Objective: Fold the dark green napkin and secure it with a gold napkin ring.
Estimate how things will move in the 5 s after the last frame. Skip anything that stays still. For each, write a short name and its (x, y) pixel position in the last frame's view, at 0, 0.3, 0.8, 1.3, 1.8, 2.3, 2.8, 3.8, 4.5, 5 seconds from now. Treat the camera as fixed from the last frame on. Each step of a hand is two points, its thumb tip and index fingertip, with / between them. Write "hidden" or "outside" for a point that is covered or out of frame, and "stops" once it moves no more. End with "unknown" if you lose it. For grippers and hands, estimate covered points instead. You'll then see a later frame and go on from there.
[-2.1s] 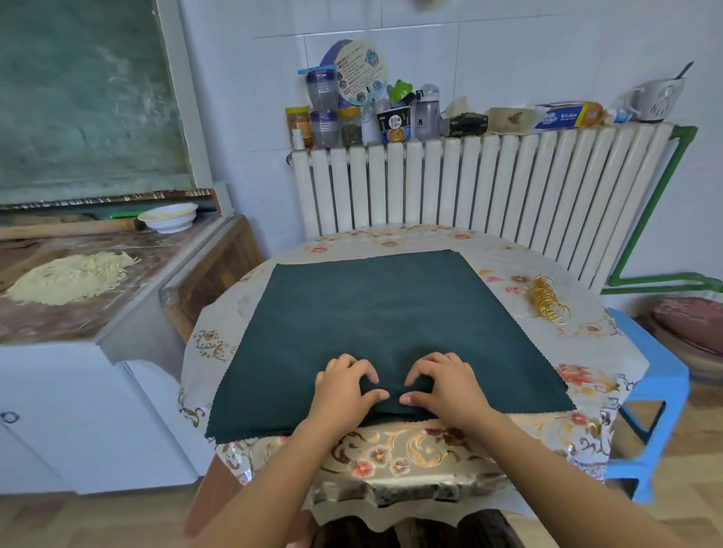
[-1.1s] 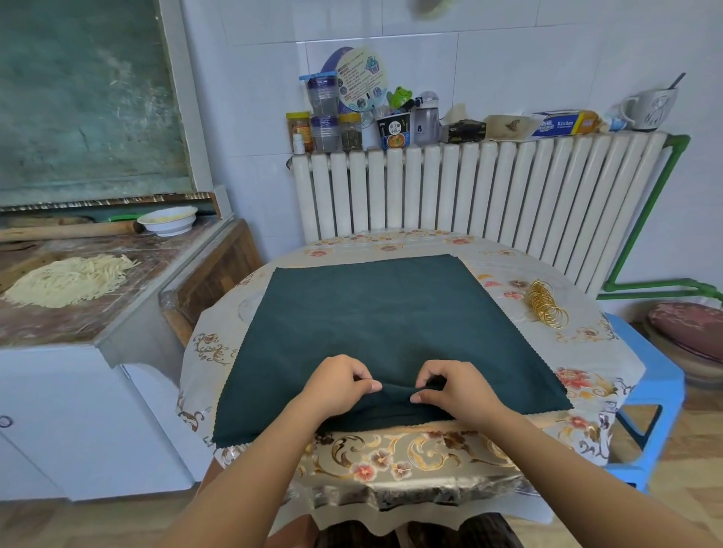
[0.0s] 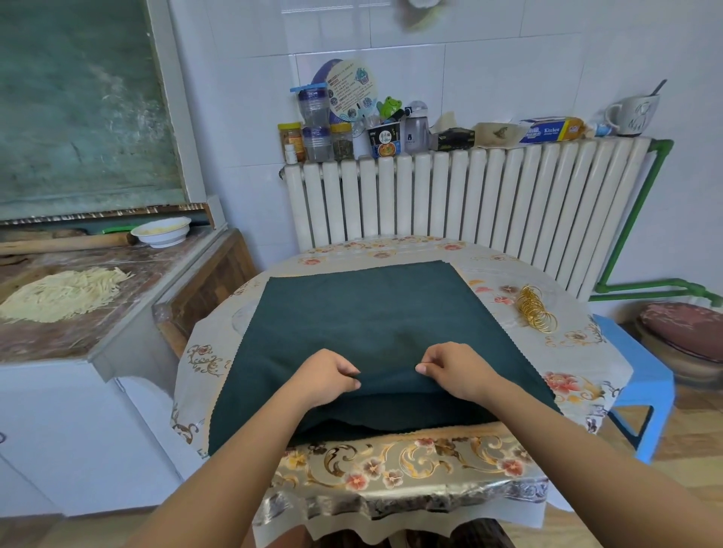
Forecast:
dark green cloth napkin: (375, 356) (391, 393) (381, 376) (372, 357) (365, 353) (375, 351) (391, 350) (393, 348) (388, 335) (389, 347)
left hand: (362, 379)/(365, 380) (344, 366)/(330, 384) (323, 348)/(314, 344) (318, 306)/(309, 309) (306, 305)/(302, 311) (360, 317)/(353, 302) (378, 318)/(368, 299) (385, 322)/(380, 306) (389, 395)/(386, 386) (383, 391)/(381, 394)
right hand: (416, 363)/(425, 376) (434, 353)/(440, 362) (420, 320)/(425, 326) (409, 302)/(412, 305) (407, 303)/(411, 306) (406, 305)/(409, 305) (402, 300)/(407, 301) (428, 306)/(423, 292) (421, 384)/(421, 381) (441, 391)/(441, 396)

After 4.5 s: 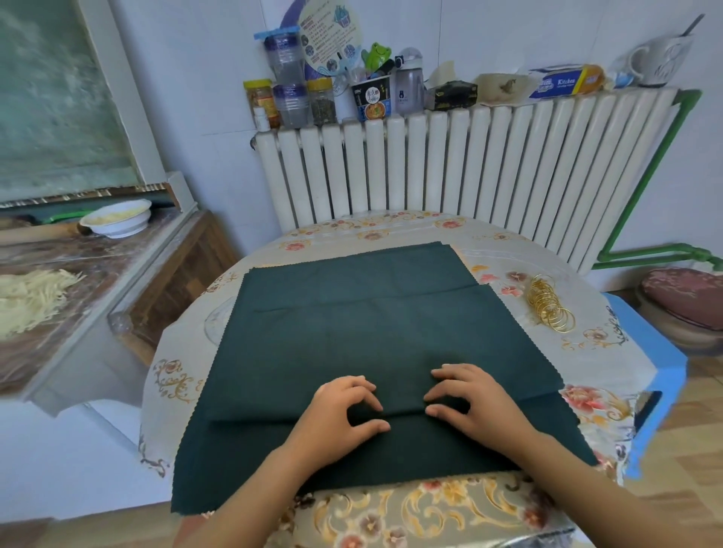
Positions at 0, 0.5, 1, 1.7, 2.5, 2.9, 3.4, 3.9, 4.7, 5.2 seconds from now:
dark green cloth napkin: (384, 353) (385, 369) (395, 411) (401, 393) (381, 409) (397, 404) (395, 407) (392, 406) (403, 404) (402, 406)
left hand: (387, 424)/(383, 414) (380, 421)/(377, 424) (394, 453)/(391, 457) (291, 367)/(257, 356) (298, 381)/(295, 379) (359, 448)/(345, 428) (329, 426)/(335, 385) (341, 394)/(344, 383) (372, 366)/(368, 337) (372, 366)/(368, 337)
right hand: (424, 409)/(423, 402) (448, 420)/(447, 424) (451, 457)/(450, 458) (346, 396)/(347, 384) (358, 354)/(348, 356) (366, 416)/(360, 403) (374, 439)/(358, 438) (374, 445)/(371, 439) (421, 348)/(418, 337) (469, 320)/(470, 311)

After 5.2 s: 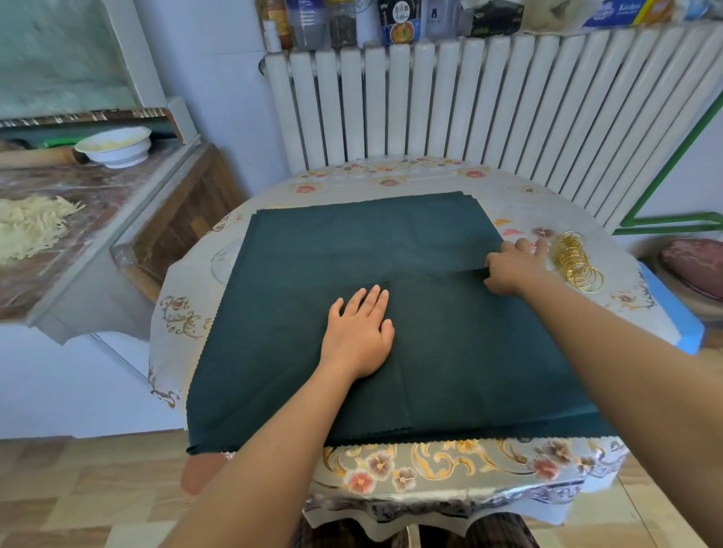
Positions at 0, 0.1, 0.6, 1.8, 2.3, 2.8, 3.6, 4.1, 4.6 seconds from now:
dark green cloth napkin: (412, 356) (417, 353) (417, 352) (405, 369) (403, 370) (400, 376) (398, 376) (409, 368) (426, 355)
left hand: (385, 314)/(382, 285) (385, 315)/(381, 285) (384, 313)/(381, 284) (414, 334)/(384, 289) (413, 333)/(384, 287) (379, 395)/(385, 379) (324, 393)/(347, 393) (310, 303)/(320, 298) (383, 278)/(374, 251)
right hand: (489, 274)/(490, 265) (498, 278)/(495, 267) (499, 272)/(507, 261) (418, 401)/(408, 384) (393, 428)/(384, 413) (390, 441)/(389, 435) (382, 421)/(390, 417) (390, 410)/(396, 411) (399, 406)/(392, 395)

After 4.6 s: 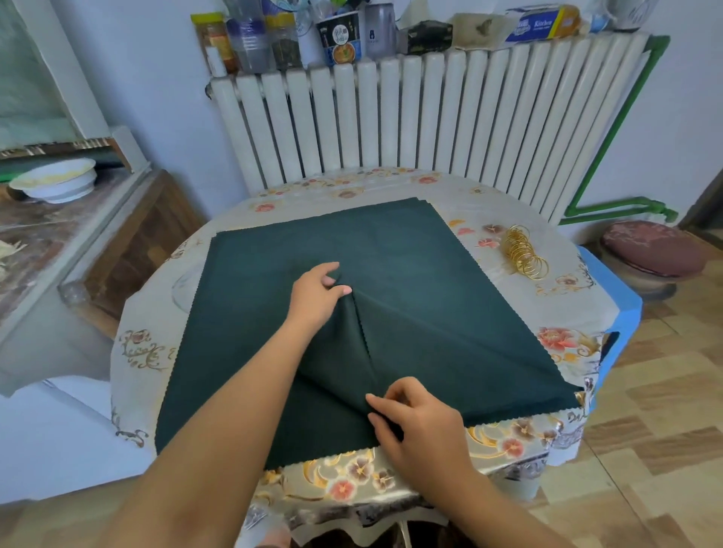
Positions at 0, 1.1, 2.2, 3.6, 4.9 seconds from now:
dark green cloth napkin: (395, 356) (396, 365) (402, 365) (370, 350) (367, 353)
left hand: (348, 287)/(337, 262) (348, 306)/(351, 298) (394, 367)/(359, 316) (385, 352)/(364, 307) (361, 351)/(380, 325)
right hand: (373, 408)/(366, 399) (371, 413)/(370, 426) (476, 366)/(505, 358) (382, 303)/(386, 290) (376, 431)/(372, 421)

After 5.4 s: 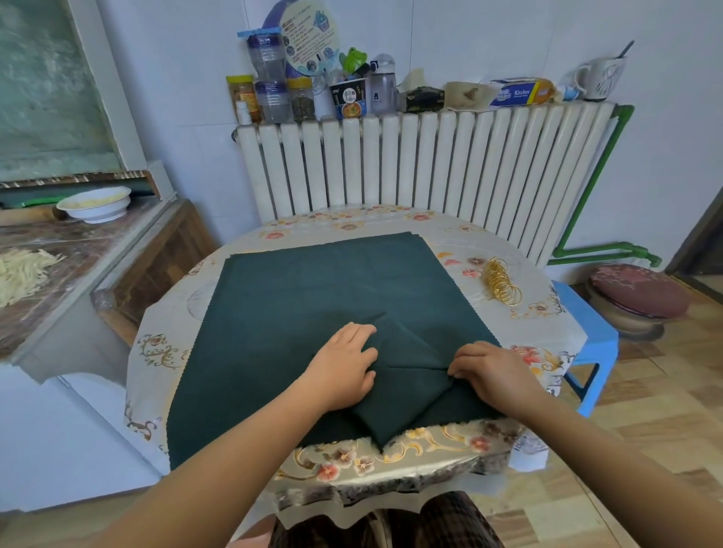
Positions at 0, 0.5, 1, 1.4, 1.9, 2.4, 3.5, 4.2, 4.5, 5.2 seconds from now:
left hand: (375, 362)/(372, 346) (377, 368)/(385, 340) (394, 389)/(405, 355) (397, 400)/(410, 380) (398, 439)/(401, 397) (379, 372)/(365, 397) (408, 377)/(408, 344) (408, 342)/(410, 336) (418, 339)/(427, 324) (399, 362)/(399, 365)
right hand: (458, 386)/(449, 383) (434, 371)/(419, 341) (433, 371)/(421, 341) (439, 395)/(426, 378) (435, 380)/(431, 382) (431, 380)/(439, 377) (422, 364)/(426, 365) (426, 364)/(426, 365) (427, 363)/(427, 365) (428, 366)/(431, 360)

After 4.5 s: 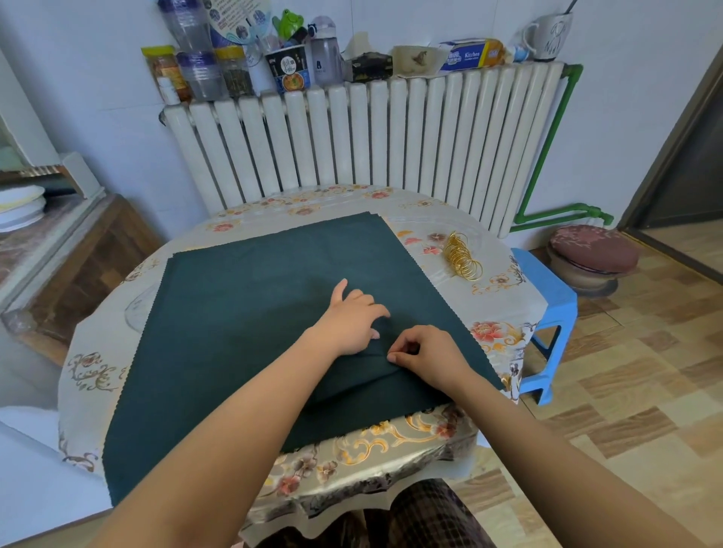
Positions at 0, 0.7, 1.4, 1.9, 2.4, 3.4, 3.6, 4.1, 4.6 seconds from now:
dark green cloth napkin: (350, 362) (359, 367) (359, 372) (352, 374) (346, 377) (328, 385) (322, 390) (316, 381) (318, 383)
left hand: (379, 327)/(388, 310) (359, 355)/(360, 357) (349, 360)/(346, 365) (352, 365)/(347, 337) (351, 370)/(349, 342) (321, 407)/(304, 375) (324, 397)/(292, 387) (303, 372)/(282, 352) (297, 378)/(270, 350)
right hand: (389, 353)/(389, 354) (390, 355)/(394, 348) (390, 361)/(388, 360) (378, 360)/(380, 341) (375, 361)/(377, 352) (353, 378)/(354, 366) (354, 381)/(356, 369) (357, 365)/(347, 357) (352, 368)/(355, 357)

